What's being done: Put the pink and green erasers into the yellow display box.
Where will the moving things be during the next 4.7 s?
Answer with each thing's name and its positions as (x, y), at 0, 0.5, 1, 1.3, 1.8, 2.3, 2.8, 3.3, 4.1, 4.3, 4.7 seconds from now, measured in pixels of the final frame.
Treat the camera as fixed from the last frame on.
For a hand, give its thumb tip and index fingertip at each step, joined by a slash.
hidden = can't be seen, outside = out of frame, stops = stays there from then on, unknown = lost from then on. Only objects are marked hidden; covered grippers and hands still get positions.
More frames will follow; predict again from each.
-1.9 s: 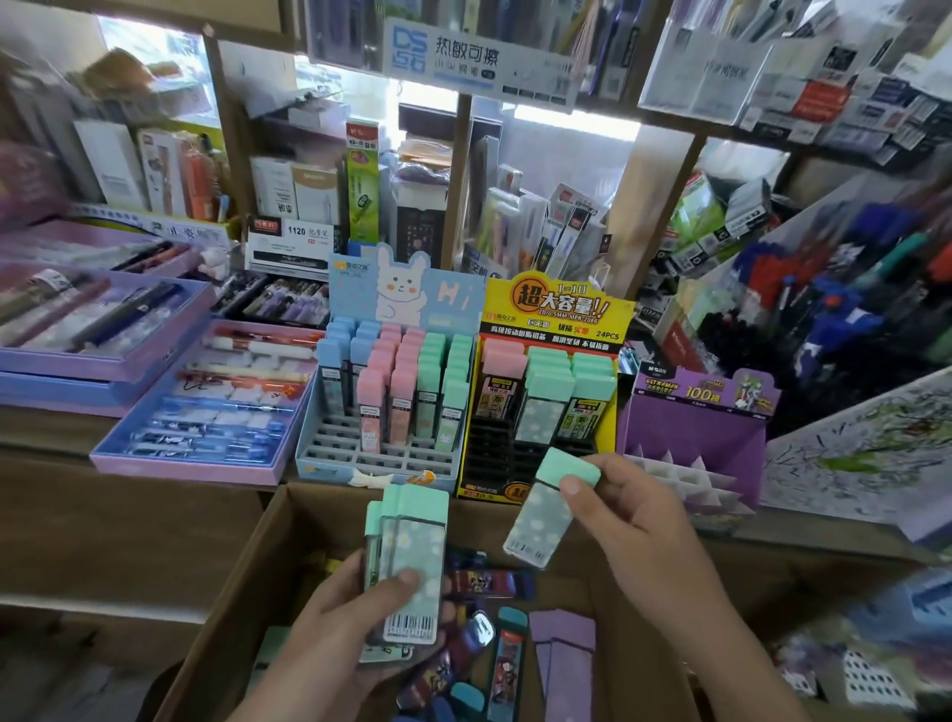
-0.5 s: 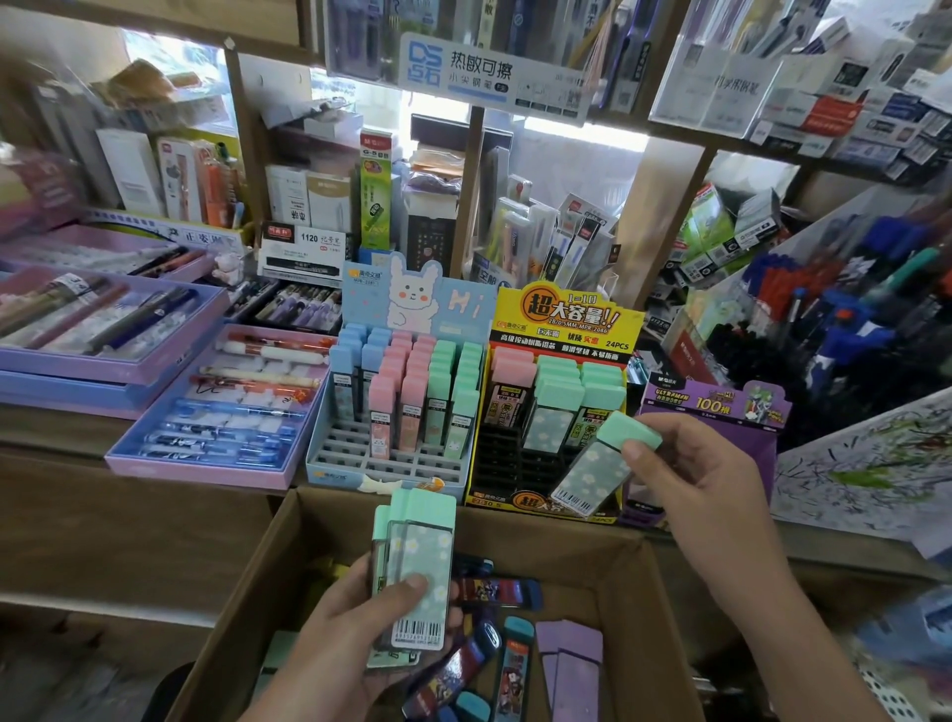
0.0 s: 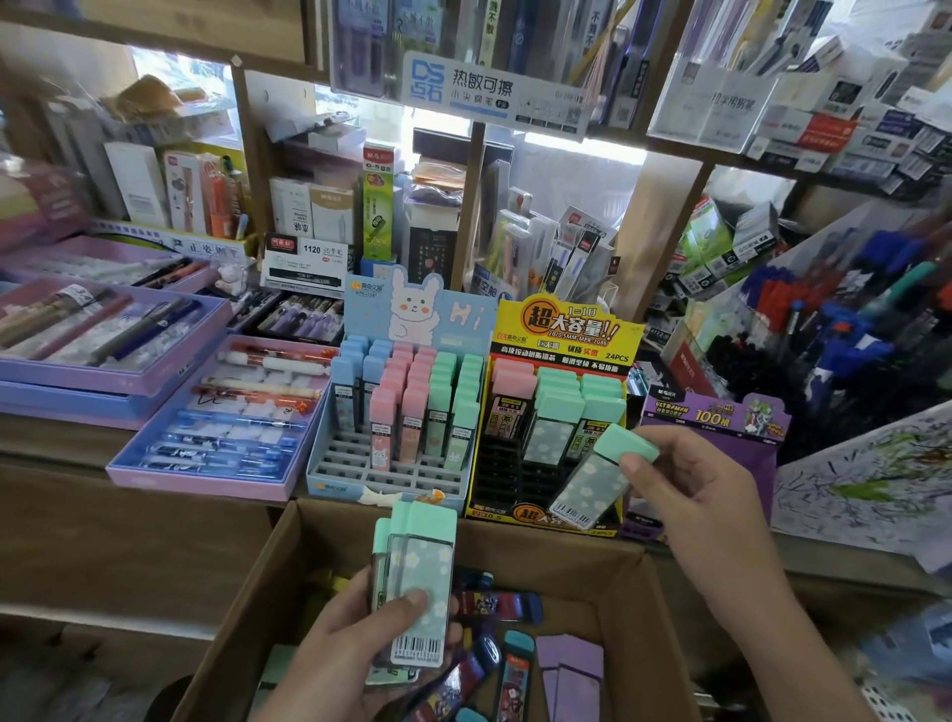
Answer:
mint green dotted eraser case: (602, 478) (600, 484) (608, 452) (595, 424) (561, 439) (553, 439) stops
mint green dotted eraser case: (425, 585) (428, 587) (428, 586) (426, 585) (423, 584) (425, 583) (452, 595) (505, 550) (578, 446) (571, 451) (564, 451)
left hand: (430, 609)/(427, 562) (431, 621)/(432, 569) (435, 625)/(434, 573) (434, 625)/(435, 569) (430, 617)/(430, 559) (431, 615)/(428, 558) (444, 636)/(445, 560) (414, 593)/(422, 557) stops
right hand: (625, 459)/(619, 444) (620, 465)/(614, 453) (631, 439)/(627, 421) (614, 415)/(614, 395) (580, 426)/(570, 404) (579, 424)/(572, 405) (478, 511)/(477, 500) (531, 503)/(532, 502) (608, 439)/(601, 421) (600, 444)/(592, 428) (588, 435)/(580, 425)

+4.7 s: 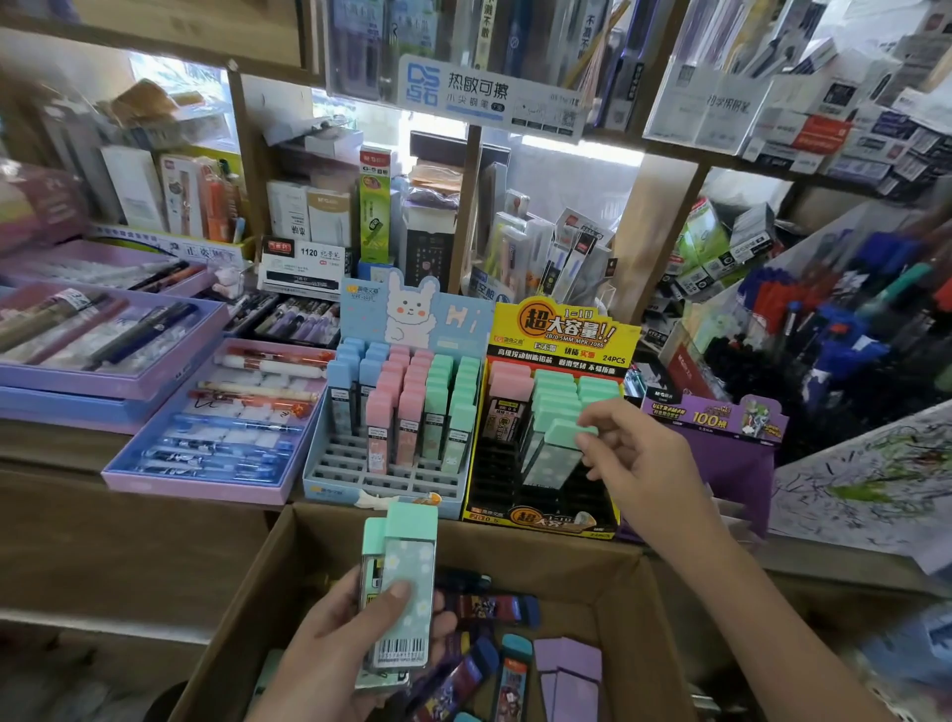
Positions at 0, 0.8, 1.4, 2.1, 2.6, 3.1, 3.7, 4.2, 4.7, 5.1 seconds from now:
mint green dotted eraser case: (406, 585) (422, 588) (498, 546) (567, 466) (555, 467) stops
mint green labelled eraser case: (373, 597) (382, 596) (388, 599) (385, 601) (386, 602) (395, 605) (494, 579) (637, 453) (605, 437) (604, 435)
left hand: (414, 599)/(415, 559) (425, 603)/(430, 564) (404, 599)/(420, 570) (403, 598)/(412, 570) (404, 600)/(410, 573) (418, 601)/(426, 571) (431, 655)/(437, 638) (445, 666)/(432, 633) (434, 676)/(428, 649) (428, 669)/(415, 650)
right hand: (584, 438)/(575, 428) (469, 524)/(467, 499) (521, 505)/(520, 496) (595, 457)/(590, 442) (580, 452)/(574, 438) (516, 518)/(510, 500) (519, 549)/(518, 532) (666, 440)/(664, 424) (631, 427)/(624, 410) (628, 422)/(625, 408)

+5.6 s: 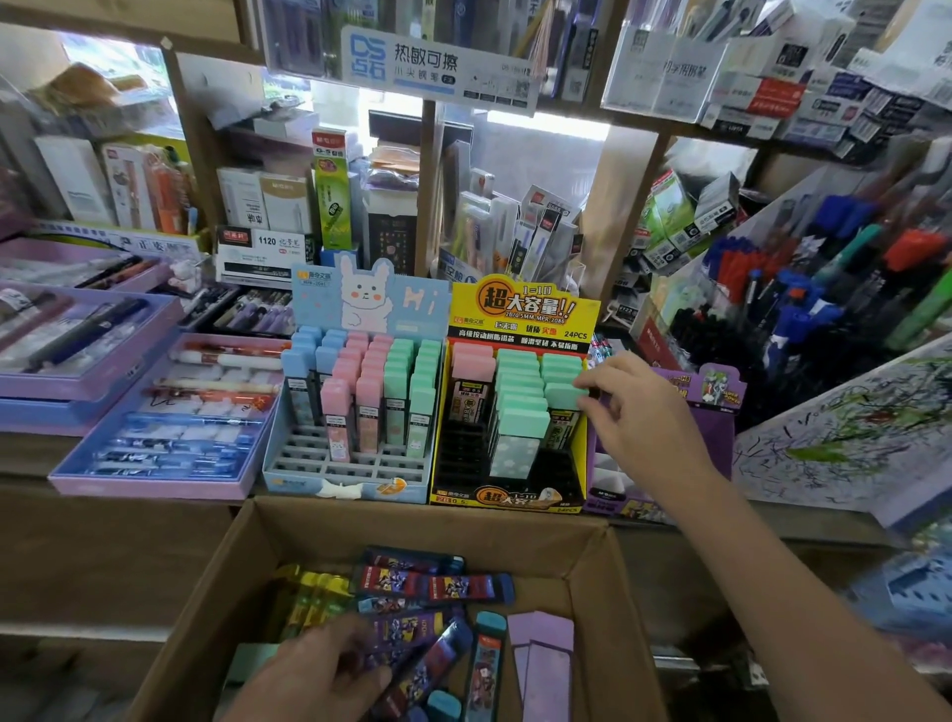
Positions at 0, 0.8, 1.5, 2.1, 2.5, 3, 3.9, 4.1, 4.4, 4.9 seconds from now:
mint green dotted eraser case: (242, 680) (251, 702) outside outside outside (401, 647) (370, 572) (376, 568) (376, 568) (358, 558)
lilac eraser case: (549, 670) (549, 670) (549, 670) (545, 696) (542, 692) (524, 680) (447, 557) (454, 557) (440, 564) (449, 538)
lilac eraser case: (519, 655) (519, 655) (519, 655) (519, 655) (521, 674) (512, 673) (410, 559) (417, 560) (404, 565) (396, 550)
left hand: (400, 650)/(387, 633) (321, 656)/(341, 628) (288, 714)/(282, 638) outside/(259, 712) (333, 694)/(307, 696) (427, 594)/(419, 582) (380, 530)/(389, 512) (384, 529)/(393, 505) (420, 559)/(405, 511) (396, 547)/(390, 507)
right hand: (582, 396)/(577, 383) (441, 610)/(427, 594) (484, 710)/(475, 669) (535, 672)/(549, 640) (532, 682)/(552, 640) (502, 681)/(517, 654) (421, 571)/(427, 522) (431, 569)/(433, 524) (418, 582)/(425, 543) (458, 516)/(444, 521)

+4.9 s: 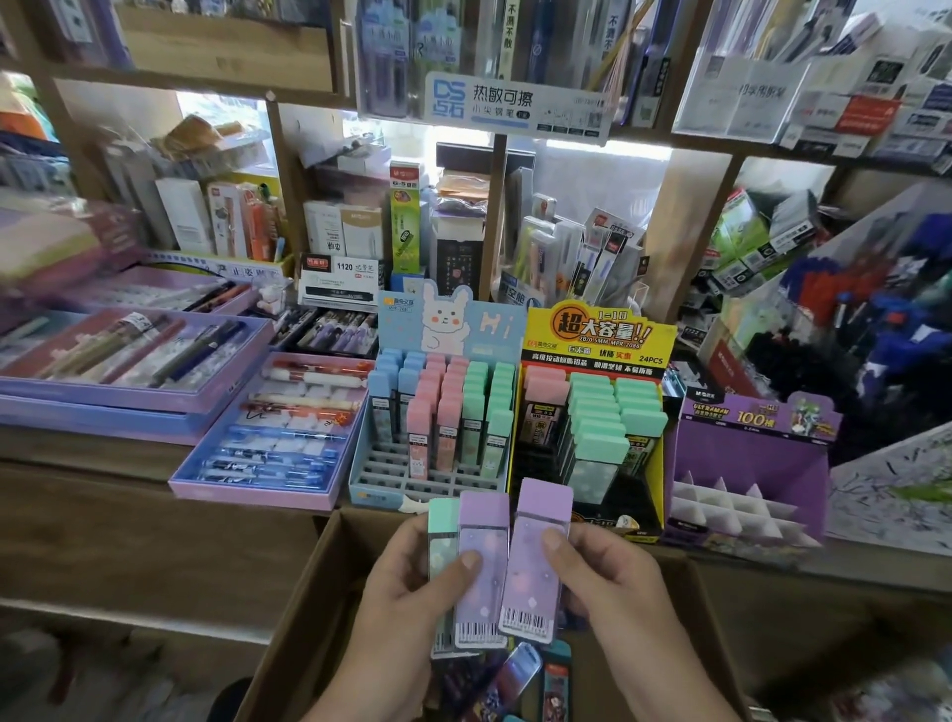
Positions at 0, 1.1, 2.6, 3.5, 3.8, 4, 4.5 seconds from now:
mint green dotted eraser case: (443, 575) (422, 568) (428, 573) stops
lilac eraser case: (535, 561) (614, 436) (665, 444) (647, 447) (647, 448) (645, 445) (642, 453)
lilac eraser case: (480, 570) (456, 561) (463, 565) stops
left hand: (479, 566)/(472, 527) (452, 547)/(444, 517) (459, 557)/(455, 527) (460, 557)/(451, 524) (461, 556)/(455, 527) stops
right hand: (543, 540)/(525, 544) (638, 420)/(633, 412) (685, 430)/(683, 410) (677, 424)/(661, 411) (678, 424)/(663, 407) (668, 421)/(656, 398) (672, 436)/(661, 419)

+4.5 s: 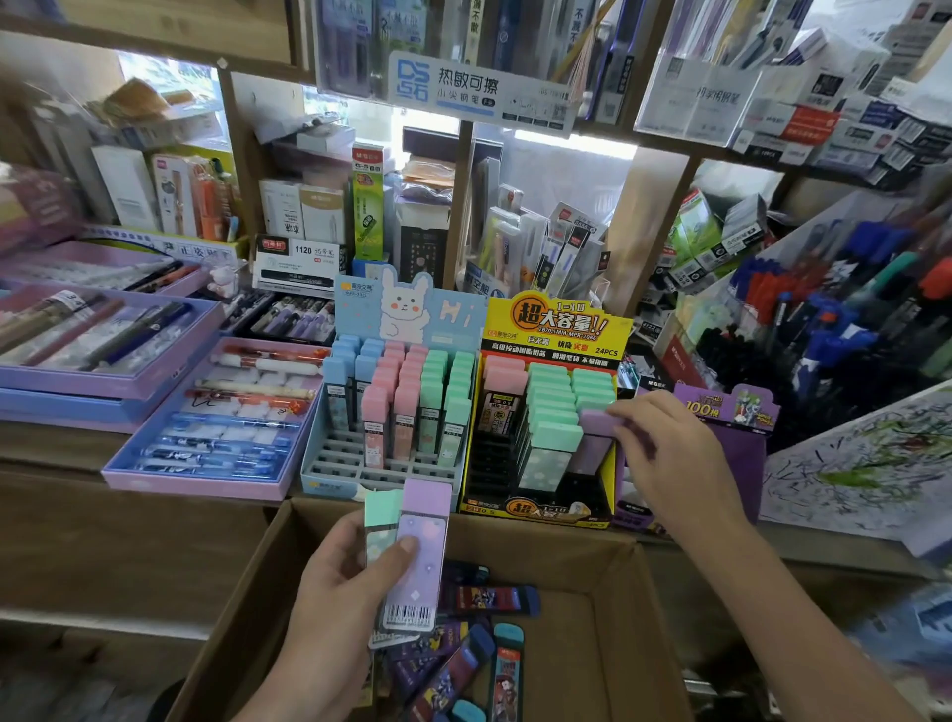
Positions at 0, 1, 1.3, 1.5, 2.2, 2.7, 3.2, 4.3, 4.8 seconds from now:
mint green dotted eraser case: (381, 563) (401, 570) (399, 570) (400, 572) (399, 572) (399, 571) (423, 545) (549, 450) (552, 456)
lilac eraser case: (418, 554) (447, 573) (540, 511) (617, 474) (605, 452) (595, 454) stops
left hand: (416, 544)/(411, 516) (441, 565)/(431, 516) (403, 537)/(416, 519) (406, 540)/(416, 518) (404, 541)/(410, 515) (403, 540)/(409, 514) (435, 518)/(439, 485) (542, 442)/(556, 423) (547, 451)/(547, 439)
right hand: (623, 425)/(613, 409) (475, 521)/(479, 495) (561, 484)/(553, 472) (638, 443)/(633, 424) (629, 446)/(624, 428) (617, 439)/(614, 421) (606, 489)/(609, 469) (546, 595)/(547, 573) (546, 596)/(547, 574)

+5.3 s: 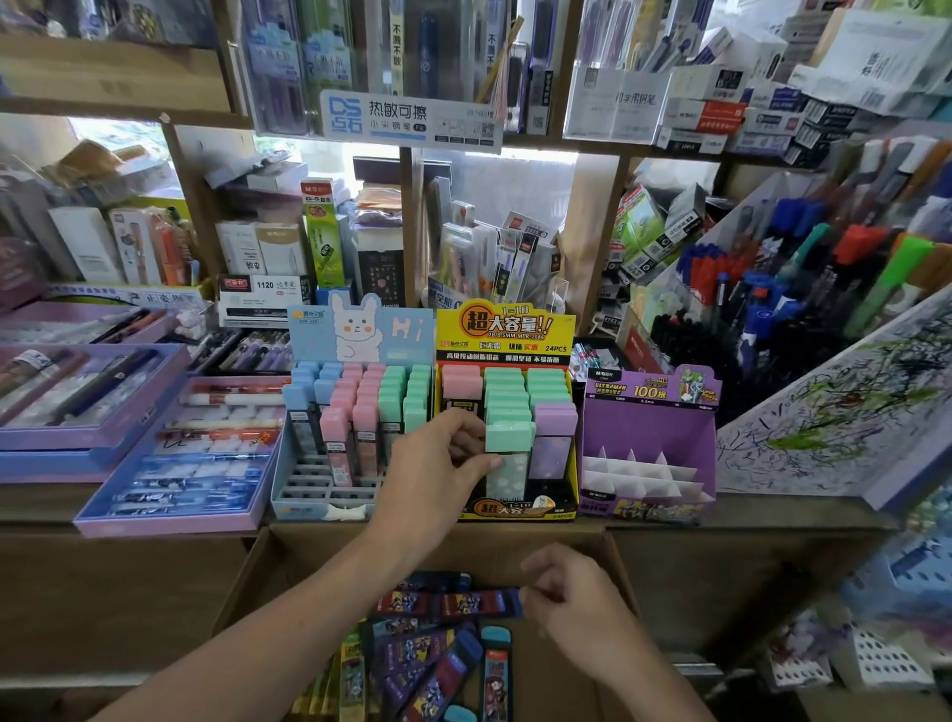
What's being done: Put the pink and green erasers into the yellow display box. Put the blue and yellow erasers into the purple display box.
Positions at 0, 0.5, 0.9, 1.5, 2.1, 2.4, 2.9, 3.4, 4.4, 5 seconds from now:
teal cartoon eraser case: (497, 676) (497, 676) (497, 676) (497, 676) (497, 690) (496, 690) (497, 700) outside outside outside
plain teal eraser case: (460, 715) (460, 715) (460, 715) (460, 715) (460, 715) (460, 715) (460, 715) (460, 715) outside outside
blue cartoon eraser case: hidden hidden hidden outside outside outside outside outside (406, 717) outside
left hand: (497, 456)/(489, 439) (501, 460)/(479, 465) (444, 487)/(440, 483) (358, 663)/(357, 615) outside outside outside outside/(402, 687) outside/(404, 697) outside/(409, 715)
right hand: (519, 594)/(519, 575) (516, 593)/(517, 573) (516, 593)/(514, 574) (468, 612)/(457, 590) outside/(486, 691) outside/(483, 678) outside/(484, 621) outside/(467, 687) outside outside

